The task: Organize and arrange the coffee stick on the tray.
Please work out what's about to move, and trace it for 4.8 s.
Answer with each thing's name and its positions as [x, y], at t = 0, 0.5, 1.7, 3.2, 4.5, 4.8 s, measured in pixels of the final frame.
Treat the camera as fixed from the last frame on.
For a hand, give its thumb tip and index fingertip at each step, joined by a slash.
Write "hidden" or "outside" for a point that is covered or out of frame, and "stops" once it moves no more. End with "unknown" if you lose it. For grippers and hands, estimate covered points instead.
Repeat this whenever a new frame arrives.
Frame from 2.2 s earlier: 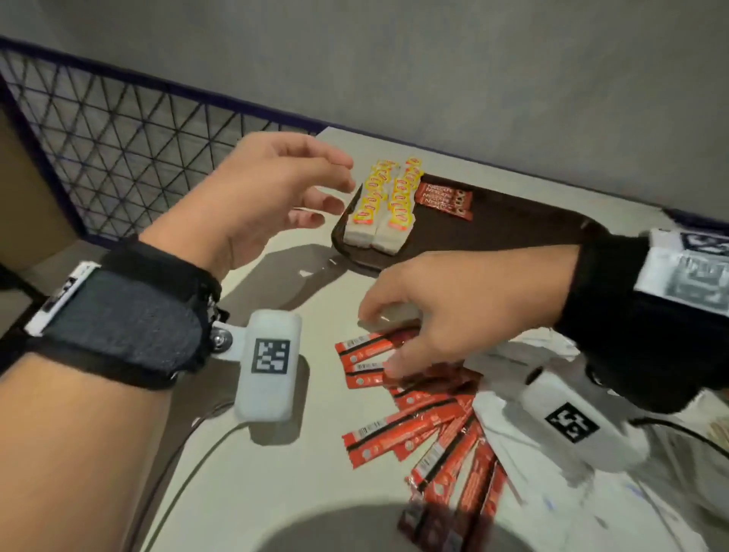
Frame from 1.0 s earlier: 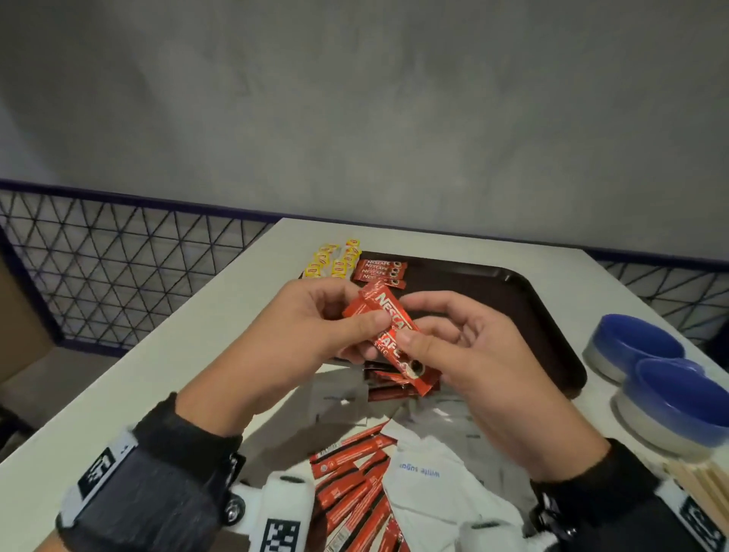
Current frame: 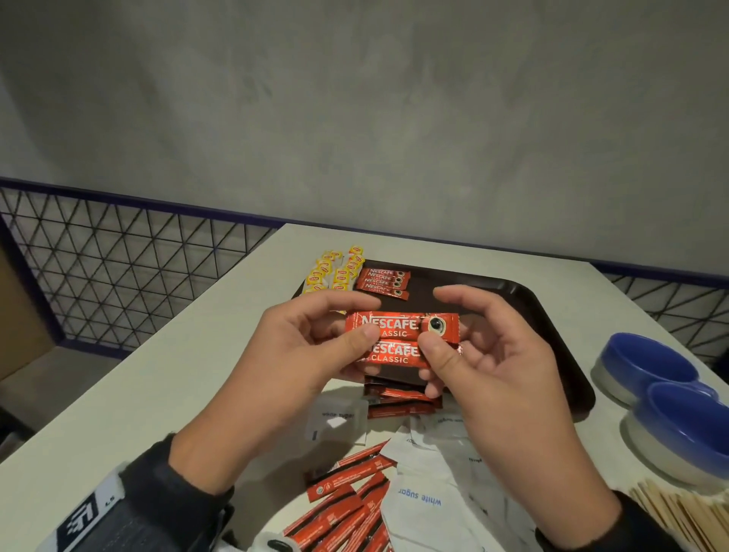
pair of red Nescafe coffee sticks: [402, 338] [392, 337] [367, 285] [370, 298] stops
left hand: [370, 334]/[375, 303] [369, 338]/[376, 312] [309, 295]/[305, 284] [290, 276]/[282, 258] [294, 281]/[290, 263] [298, 283]/[293, 264]
right hand: [427, 342]/[438, 299] [424, 345]/[428, 299] [398, 290]/[400, 288] [383, 296]/[385, 285] [387, 302]/[383, 296] [380, 295]/[383, 294]

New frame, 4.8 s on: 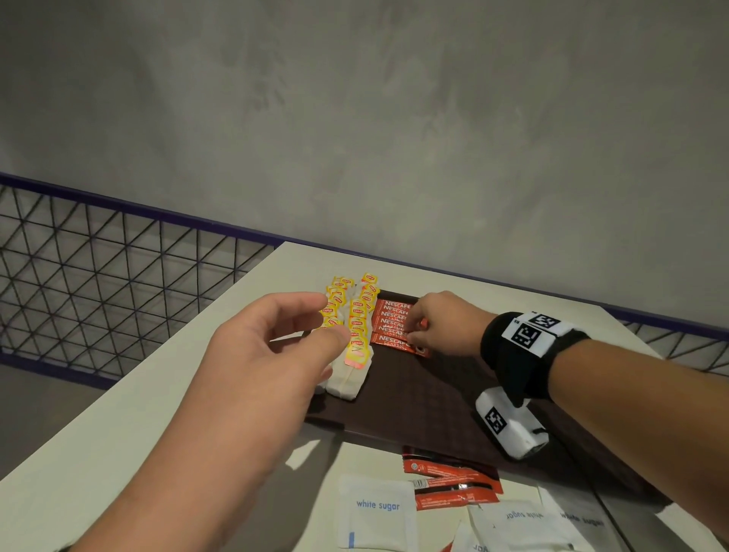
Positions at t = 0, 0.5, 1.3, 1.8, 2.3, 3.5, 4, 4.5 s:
pair of red Nescafe coffee sticks: [396, 340] [382, 338] [384, 336] [389, 337] [379, 335] [395, 338] stops
pair of red Nescafe coffee sticks: [452, 480] [452, 480] [452, 480] [452, 480] [452, 480] [430, 516] [462, 476] [521, 465]
left hand: [344, 329]/[338, 303] [334, 323]/[330, 300] [313, 310]/[304, 287] [308, 312]/[299, 288] [310, 315]/[303, 294] [386, 347]/[388, 346] [423, 389]/[413, 384] [491, 488]/[507, 503]
right hand: [405, 334]/[405, 332] [400, 350]/[405, 363] [402, 377]/[396, 373] [412, 345]/[405, 325] [391, 340]/[382, 325] [424, 535]/[415, 508] [463, 501]/[450, 485] [550, 491]/[519, 467]

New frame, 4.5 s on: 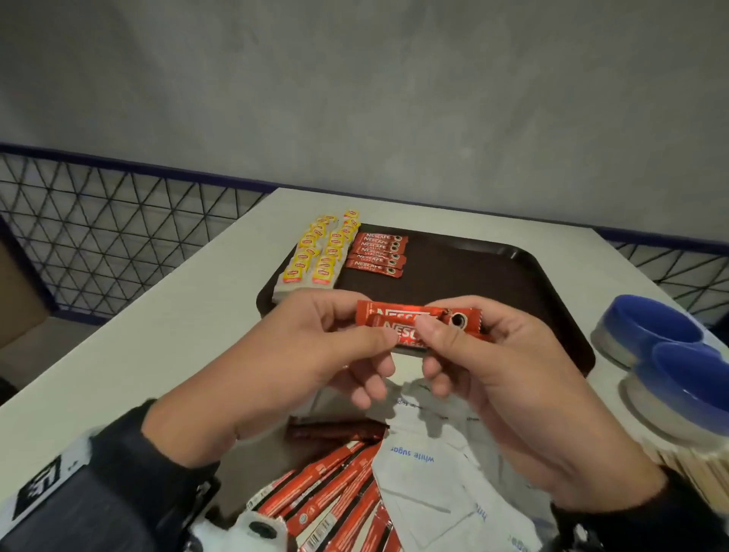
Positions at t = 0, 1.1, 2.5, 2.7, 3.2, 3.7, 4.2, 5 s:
pair of red Nescafe coffee sticks: [415, 324] [420, 317] [384, 277] [379, 280] [374, 282] [369, 277] [367, 275] [374, 277]
left hand: [390, 341]/[399, 348] [394, 318]/[406, 326] [293, 242]/[295, 235] [299, 248]/[301, 243] [302, 251]/[304, 246] [301, 250]/[303, 245] [298, 257]/[302, 246] [298, 259]/[306, 248]
right hand: [422, 333]/[410, 324] [449, 311]/[445, 301] [393, 276]/[397, 270] [386, 280]/[390, 274] [378, 282]/[378, 271] [376, 283]/[367, 273] [378, 274]/[369, 267] [400, 263]/[396, 259]

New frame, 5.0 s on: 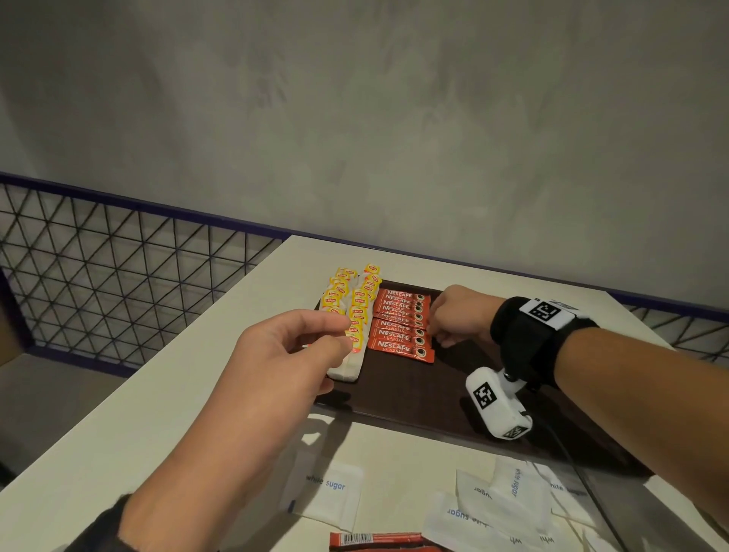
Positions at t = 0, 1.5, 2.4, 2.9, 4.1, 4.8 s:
pair of red Nescafe coffee sticks: [382, 543] [382, 543] [349, 531] [517, 399] [506, 429] [528, 405]
left hand: [347, 339]/[356, 328] [345, 333]/[350, 321] [321, 297]/[320, 291] [527, 376]/[486, 350] [528, 452]/[527, 433] [552, 427]/[523, 403]
right hand: [430, 328]/[424, 323] [413, 354]/[402, 347] outside [540, 451]/[519, 388] [559, 443]/[545, 423] [630, 430]/[617, 393]

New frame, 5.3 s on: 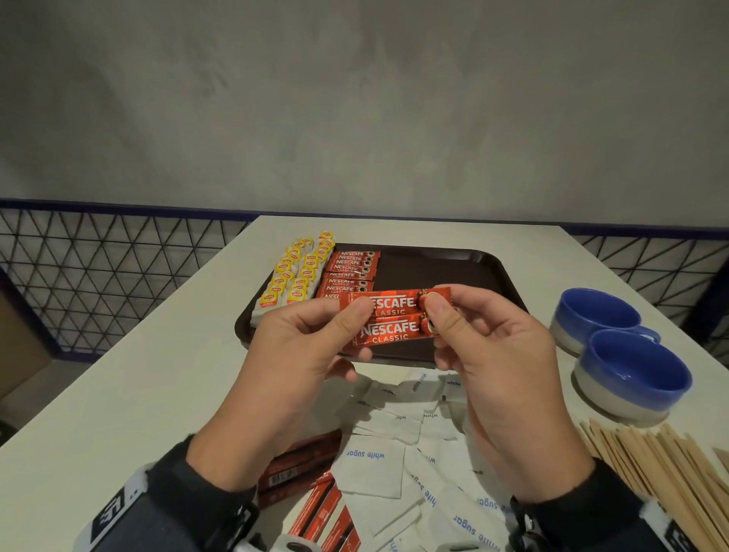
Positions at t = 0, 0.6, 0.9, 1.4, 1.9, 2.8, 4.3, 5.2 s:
pair of red Nescafe coffee sticks: [394, 316] [404, 316] [402, 314] [401, 308] [329, 294] [343, 318] [343, 311] [342, 311]
left hand: [365, 304]/[378, 313] [372, 310]/[376, 328] [366, 306]/[370, 324] [362, 301]/[366, 322] [302, 279]/[297, 297] [237, 259]/[258, 273] [230, 256]/[249, 264] [232, 256]/[247, 264]
right hand: [440, 302]/[432, 287] [452, 307]/[444, 290] [459, 304]/[451, 274] [432, 308]/[448, 261] [343, 289]/[343, 291] [343, 326]/[344, 313] [335, 315]/[339, 310] [330, 301]/[332, 294]

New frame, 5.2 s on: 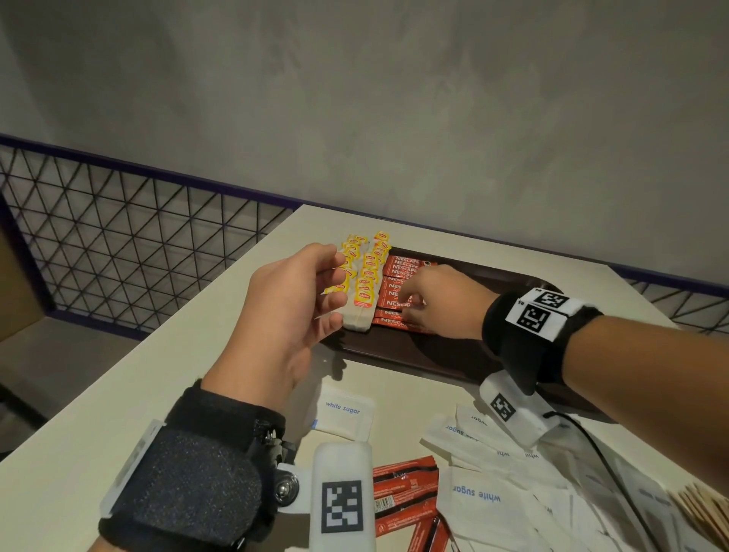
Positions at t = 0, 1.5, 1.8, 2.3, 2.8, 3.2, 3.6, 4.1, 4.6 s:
pair of red Nescafe coffee sticks: [404, 480] [376, 496] [380, 444] [521, 403] [526, 357] [514, 360] [537, 360] [522, 364] [523, 362]
left hand: [334, 246]/[349, 257] [313, 229]/[327, 241] [318, 227]/[330, 238] [525, 350]/[517, 371] [493, 353]/[504, 336] [513, 376]/[500, 341] [514, 366]/[518, 343] [508, 360]/[502, 335] [506, 363]/[498, 338]
right hand: [400, 309]/[399, 301] [377, 523]/[378, 484] [375, 471]/[394, 459] [505, 395]/[492, 400] [545, 374]/[528, 360] [550, 378]/[537, 356] [556, 371]/[560, 345] [548, 372]/[556, 343] [550, 367]/[565, 324]

